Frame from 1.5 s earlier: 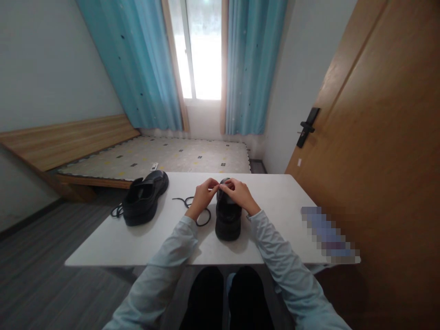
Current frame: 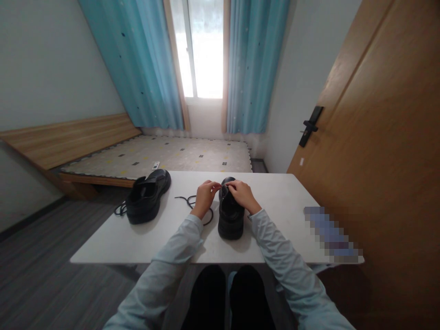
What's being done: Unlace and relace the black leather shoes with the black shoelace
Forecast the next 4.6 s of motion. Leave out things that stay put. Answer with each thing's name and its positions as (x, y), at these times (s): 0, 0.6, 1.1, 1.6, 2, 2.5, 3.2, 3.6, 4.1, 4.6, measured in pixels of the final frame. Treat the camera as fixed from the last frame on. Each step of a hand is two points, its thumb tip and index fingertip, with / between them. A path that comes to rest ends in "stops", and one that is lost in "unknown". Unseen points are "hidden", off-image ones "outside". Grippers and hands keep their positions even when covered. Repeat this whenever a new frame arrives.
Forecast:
black shoelace: (202, 207) (195, 201) (196, 201) (197, 201) (200, 198) stops
left hand: (220, 187)/(221, 187) (222, 185)/(224, 184) (224, 184)/(228, 185) (226, 184)/(229, 185) (227, 183)/(230, 182) (238, 176)/(239, 178) (236, 183)/(237, 185) (236, 184)/(239, 186) (238, 185)/(240, 187) (241, 186)/(242, 188)
right hand: (229, 185)/(225, 186) (228, 188)/(225, 186) (228, 186)/(227, 188) (232, 183)/(229, 186) (240, 174)/(240, 176) (243, 174)/(241, 175) (241, 185)/(240, 186) (242, 183)/(242, 188) (246, 187)/(245, 188) (245, 185)/(244, 189)

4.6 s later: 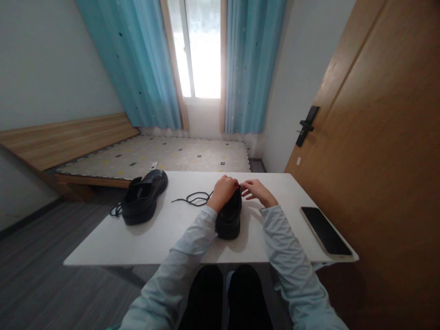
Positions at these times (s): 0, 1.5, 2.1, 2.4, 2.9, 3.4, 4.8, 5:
black shoelace: (197, 199) (198, 199) (199, 199) (198, 198) (211, 196) (241, 186) stops
left hand: (237, 186)/(238, 188) (235, 187)/(239, 184) (236, 187)/(241, 184) (236, 185)/(238, 182) (221, 185)/(217, 189) (214, 185)/(214, 183) (202, 157)/(198, 153) (224, 161)/(222, 161)
right hand: (241, 185)/(240, 189) (256, 183)/(256, 186) (241, 189)/(240, 190) (244, 188)/(245, 189) (255, 183)/(258, 184) (268, 172)/(270, 176) (300, 141)/(299, 144) (264, 140)/(265, 143)

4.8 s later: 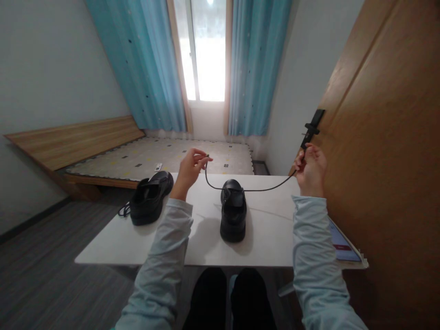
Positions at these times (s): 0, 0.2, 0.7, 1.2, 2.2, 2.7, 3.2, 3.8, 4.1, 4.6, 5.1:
black shoelace: (249, 191) (247, 191) (247, 192) (247, 187) (239, 188) (235, 187) (232, 161) (234, 144) (238, 143) (234, 155) (229, 169)
left hand: (209, 160)/(205, 156) (232, 164)/(229, 164) (229, 175)/(227, 171) (218, 155)/(218, 157) (243, 161)/(244, 161) (239, 158)/(240, 162) (236, 111)/(234, 118) (244, 84)/(244, 95) (244, 81)/(241, 88) (238, 96)/(238, 105) (213, 135)/(212, 137)
right hand: (307, 145)/(306, 148) (272, 144)/(272, 147) (240, 166)/(244, 171) (241, 164)/(243, 169) (239, 160)/(238, 165) (233, 165)/(229, 168) (226, 176)/(229, 177) (227, 186)/(225, 178) (226, 182)/(227, 186) (233, 174)/(234, 174) (237, 177)/(237, 173)

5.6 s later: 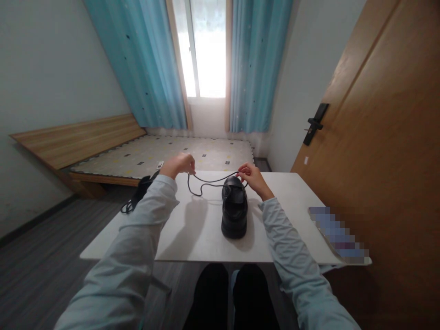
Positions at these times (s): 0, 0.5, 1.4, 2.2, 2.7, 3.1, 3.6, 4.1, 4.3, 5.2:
black shoelace: (214, 182) (215, 187) (220, 185) (221, 185) (223, 180) (228, 183) (233, 183) (236, 182) (242, 180) (249, 184)
left hand: (193, 174)/(192, 171) (202, 172)/(201, 176) (227, 186)/(221, 186) (227, 187)/(223, 189) (219, 180)/(217, 183) (224, 183)/(220, 185) (226, 185)/(225, 183) (226, 185)/(226, 183) (233, 190)/(235, 185) (233, 193)/(241, 192)
right hand: (238, 174)/(239, 171) (239, 180)/(235, 180) (231, 189)/(228, 188) (229, 187)/(228, 189) (242, 176)/(243, 178) (257, 165)/(259, 169) (271, 160)/(274, 165) (288, 156)/(289, 162) (289, 156)/(290, 161) (264, 172)/(262, 171)

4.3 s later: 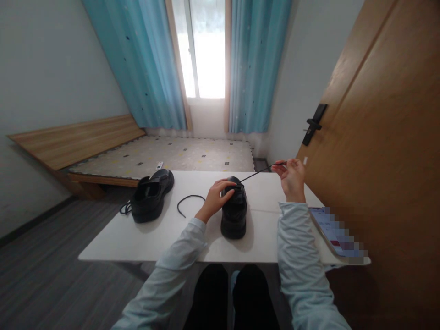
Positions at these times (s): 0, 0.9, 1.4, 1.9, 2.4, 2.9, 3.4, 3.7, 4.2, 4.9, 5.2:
black shoelace: (242, 181) (249, 185) (245, 187) (245, 188) (245, 189) (243, 190) (239, 188) (235, 186) (231, 187) (225, 189) (224, 188)
left hand: (233, 191)/(235, 186) (233, 194)/(241, 192) (234, 194)/(241, 192) (233, 194)/(242, 191) (237, 195)/(241, 190) (239, 197)/(239, 191) (236, 190)/(236, 190) (228, 181)/(229, 185) (221, 177)/(221, 181) (226, 184)/(226, 182) (224, 187)/(225, 186)
right hand: (289, 156)/(290, 161) (264, 172)/(262, 172) (248, 189)/(250, 187) (246, 192)/(248, 189) (244, 190)/(248, 189) (245, 192)/(244, 188) (240, 197)/(239, 189) (241, 189)/(242, 184) (246, 187)/(245, 186) (247, 189)/(246, 189) (246, 190)/(246, 190)

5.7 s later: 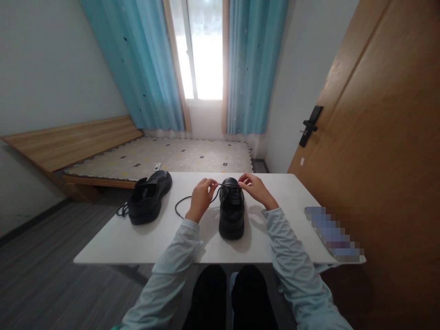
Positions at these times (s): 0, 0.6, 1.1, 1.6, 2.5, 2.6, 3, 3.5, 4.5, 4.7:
black shoelace: (219, 191) (217, 191) (217, 194) (217, 194) (222, 192) (223, 192) (224, 191) (224, 190) (208, 184) (204, 182)
left hand: (218, 184)/(217, 186) (219, 185)/(218, 185) (222, 187)/(219, 186) (222, 188)/(219, 185) (225, 193)/(222, 192) (226, 192)/(223, 191) (226, 192)/(224, 193) (223, 189)/(221, 192) (198, 182)/(198, 181) (190, 179)/(190, 176)
right hand: (239, 184)/(239, 183) (230, 196)/(229, 192) (230, 198)/(226, 197) (229, 197)/(225, 197) (228, 195)/(228, 197) (230, 195)/(230, 197) (236, 194)/(239, 196) (240, 200)/(243, 200) (240, 197)/(247, 196) (239, 188)/(242, 188)

